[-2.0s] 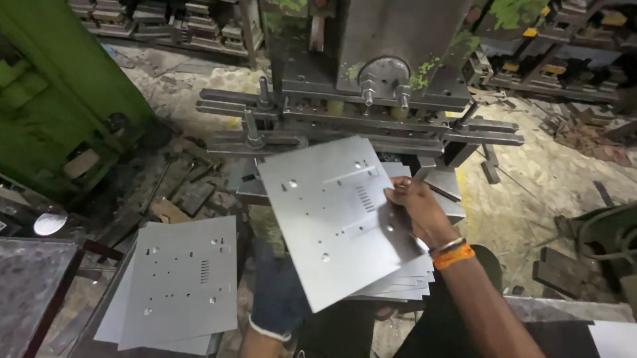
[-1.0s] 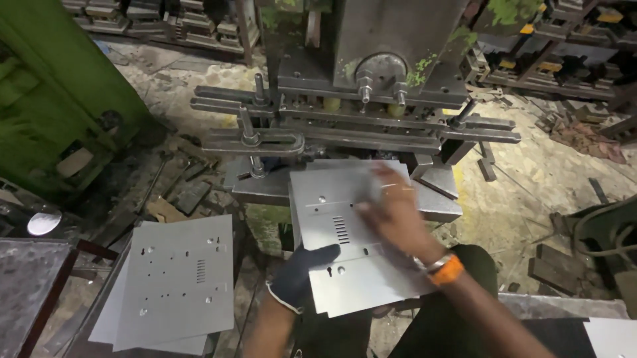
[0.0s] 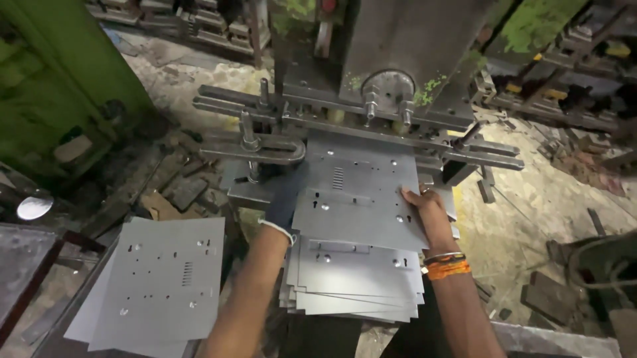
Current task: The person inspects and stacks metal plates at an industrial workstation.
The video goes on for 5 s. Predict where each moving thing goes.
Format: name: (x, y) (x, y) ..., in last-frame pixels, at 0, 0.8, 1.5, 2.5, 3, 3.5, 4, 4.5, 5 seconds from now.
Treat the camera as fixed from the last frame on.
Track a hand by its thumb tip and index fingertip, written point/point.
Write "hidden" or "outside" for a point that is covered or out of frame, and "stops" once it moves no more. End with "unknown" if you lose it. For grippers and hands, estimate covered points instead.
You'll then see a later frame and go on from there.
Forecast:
perforated square metal plate: (360, 191) (364, 192) (362, 262) stops
perforated square metal plate: (163, 282) (163, 282) (163, 286) (348, 244) (375, 189) (373, 190) (372, 210) (388, 254) (374, 191)
left hand: (307, 169)/(315, 171) (231, 225)/(222, 221) (137, 282)/(98, 283) (296, 248)/(299, 232) (331, 181)/(334, 176) (326, 180)/(330, 178) (310, 190)/(332, 190) (338, 239)/(356, 237) (335, 184)/(339, 183)
right hand: (406, 189)/(403, 193) (408, 194)/(409, 186) (274, 312)/(272, 275) (393, 259)/(392, 243) (421, 199)/(418, 190) (420, 201)/(417, 193) (409, 217)/(420, 208) (362, 248)/(379, 194) (425, 203)/(420, 197)

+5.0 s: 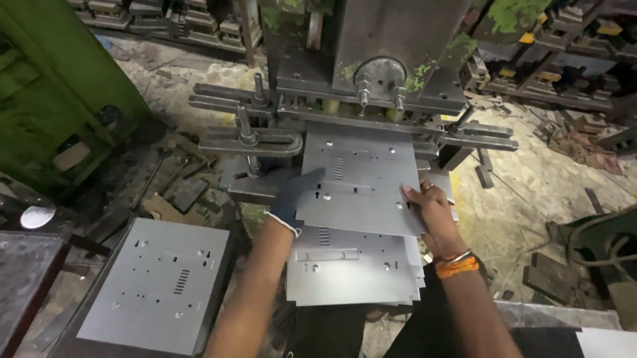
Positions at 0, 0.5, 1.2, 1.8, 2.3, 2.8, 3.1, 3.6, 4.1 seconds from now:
perforated square metal plate: (359, 178) (354, 179) (351, 214) stops
perforated square metal plate: (157, 283) (157, 283) (157, 283) (155, 279) (165, 276) (160, 282) (158, 283) (161, 285) (345, 208)
left hand: (320, 174)/(325, 173) (286, 164)/(292, 161) (193, 225)/(199, 222) (123, 284)/(81, 297) (131, 298)/(94, 308) (101, 301)/(81, 326) (74, 302)/(82, 327) (80, 310)/(103, 309) (307, 231)/(310, 217)
right hand: (406, 186)/(402, 180) (402, 184)/(398, 179) (393, 209)/(406, 188) (221, 328)/(223, 320) (220, 313)/(218, 308) (216, 316)/(218, 312) (218, 318)/(218, 314) (227, 332)/(231, 321) (400, 217)/(398, 212)

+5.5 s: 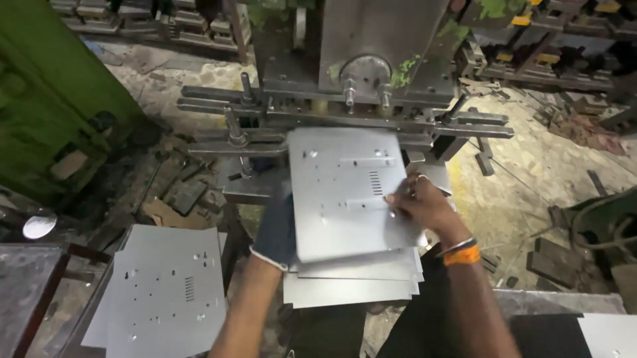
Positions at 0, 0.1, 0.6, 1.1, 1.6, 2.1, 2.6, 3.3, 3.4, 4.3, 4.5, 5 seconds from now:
perforated square metal plate: (350, 193) (348, 209) (359, 221) (358, 178) (352, 173) (356, 196) (348, 203) stops
perforated square metal plate: (166, 296) (166, 296) (166, 296) (166, 296) (166, 296) (166, 296) (168, 285) (173, 286) stops
left hand: (294, 182)/(310, 177) (277, 187)/(313, 183) (323, 228)/(330, 206) (313, 172)/(317, 170) (270, 174)/(278, 172) (200, 227)/(203, 227) (111, 316)/(97, 337) (120, 301)/(124, 334) (124, 301)/(125, 334) (115, 309)/(112, 338) (119, 308)/(121, 336) (113, 310)/(119, 341)
right hand: (390, 189)/(403, 185) (387, 198)/(392, 185) (357, 213)/(370, 169) (403, 170)/(405, 176) (394, 166)/(396, 173) (398, 184)/(407, 175) (222, 306)/(231, 280) (199, 321)/(212, 307) (197, 321)/(208, 308) (241, 301)/(239, 298) stops

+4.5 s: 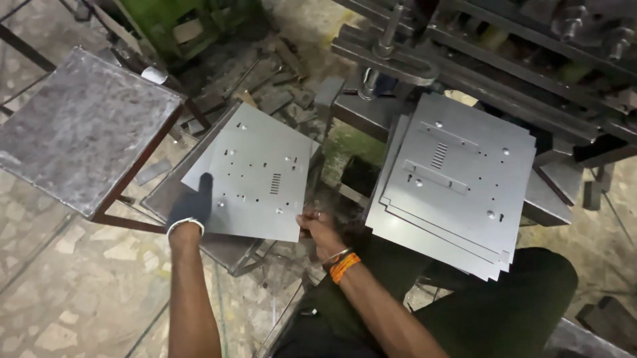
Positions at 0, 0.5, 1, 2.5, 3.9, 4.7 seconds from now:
perforated square metal plate: (255, 179) (254, 180) (252, 176) (298, 164) (517, 141) (508, 182)
left hand: (205, 175)/(196, 200) (203, 175)/(195, 203) (202, 179)/(195, 202) (240, 194)/(242, 195) (433, 117)/(431, 123) (451, 176)/(455, 157)
right hand: (298, 217)/(300, 216) (299, 214)/(300, 214) (294, 210)/(289, 212) (353, 217)/(353, 202) (544, 170)/(534, 164) (520, 189)/(529, 157)

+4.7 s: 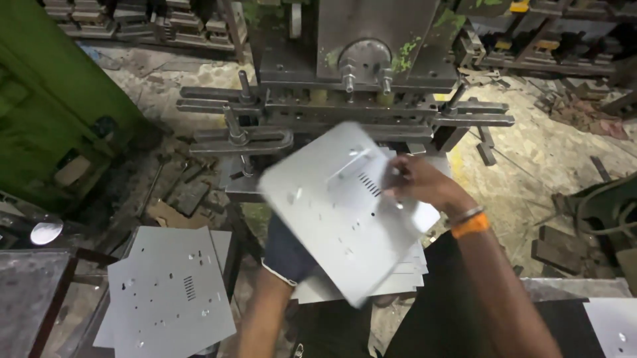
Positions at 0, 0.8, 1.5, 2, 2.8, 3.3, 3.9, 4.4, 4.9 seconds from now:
perforated square metal plate: (346, 209) (358, 186) (346, 181) (341, 232) stops
perforated square metal plate: (169, 296) (169, 296) (169, 296) (169, 296) (175, 308) (270, 266) (358, 176) stops
left hand: (323, 215)/(323, 196) (321, 189)/(329, 179) (279, 170)/(286, 170) (215, 228)/(220, 226) outside (219, 298)/(222, 273) (316, 183)/(320, 180) (308, 173)/(311, 171) (305, 172)/(310, 171)
right hand: (386, 197)/(386, 167) (412, 180)/(405, 179) (400, 177)/(394, 170) (415, 196)/(422, 179) (226, 320)/(226, 309) (332, 316)/(332, 287) (411, 177)/(406, 176) (403, 172)/(404, 177) (404, 172)/(404, 180)

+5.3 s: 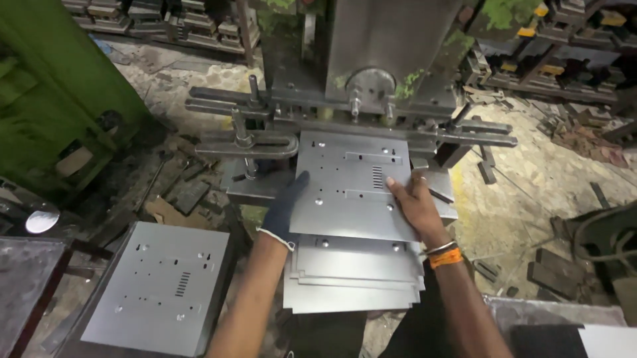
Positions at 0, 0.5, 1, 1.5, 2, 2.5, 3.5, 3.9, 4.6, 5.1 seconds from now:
perforated square metal plate: (354, 183) (354, 260) (361, 192) (358, 184) (356, 182) (341, 230) stops
perforated square metal plate: (159, 285) (159, 285) (159, 285) (159, 285) (159, 285) (159, 285) (161, 283) (152, 298) (345, 215) (356, 181)
left hand: (304, 179)/(314, 176) (281, 213)/(313, 205) (321, 207)/(326, 195) (312, 178)/(318, 176) (261, 193)/(276, 186) (167, 252)/(174, 249) (99, 281)/(91, 311) (66, 308)/(74, 336) (294, 230)/(305, 223) (312, 180)/(315, 181)
right hand: (392, 183)/(400, 185) (342, 220)/(344, 172) (410, 193)/(412, 185) (402, 186)/(399, 180) (401, 187)/(397, 180) (336, 225)/(334, 211) (197, 337)/(208, 342) (196, 335)/(201, 327) (391, 222)/(395, 223) (403, 180)/(403, 189)

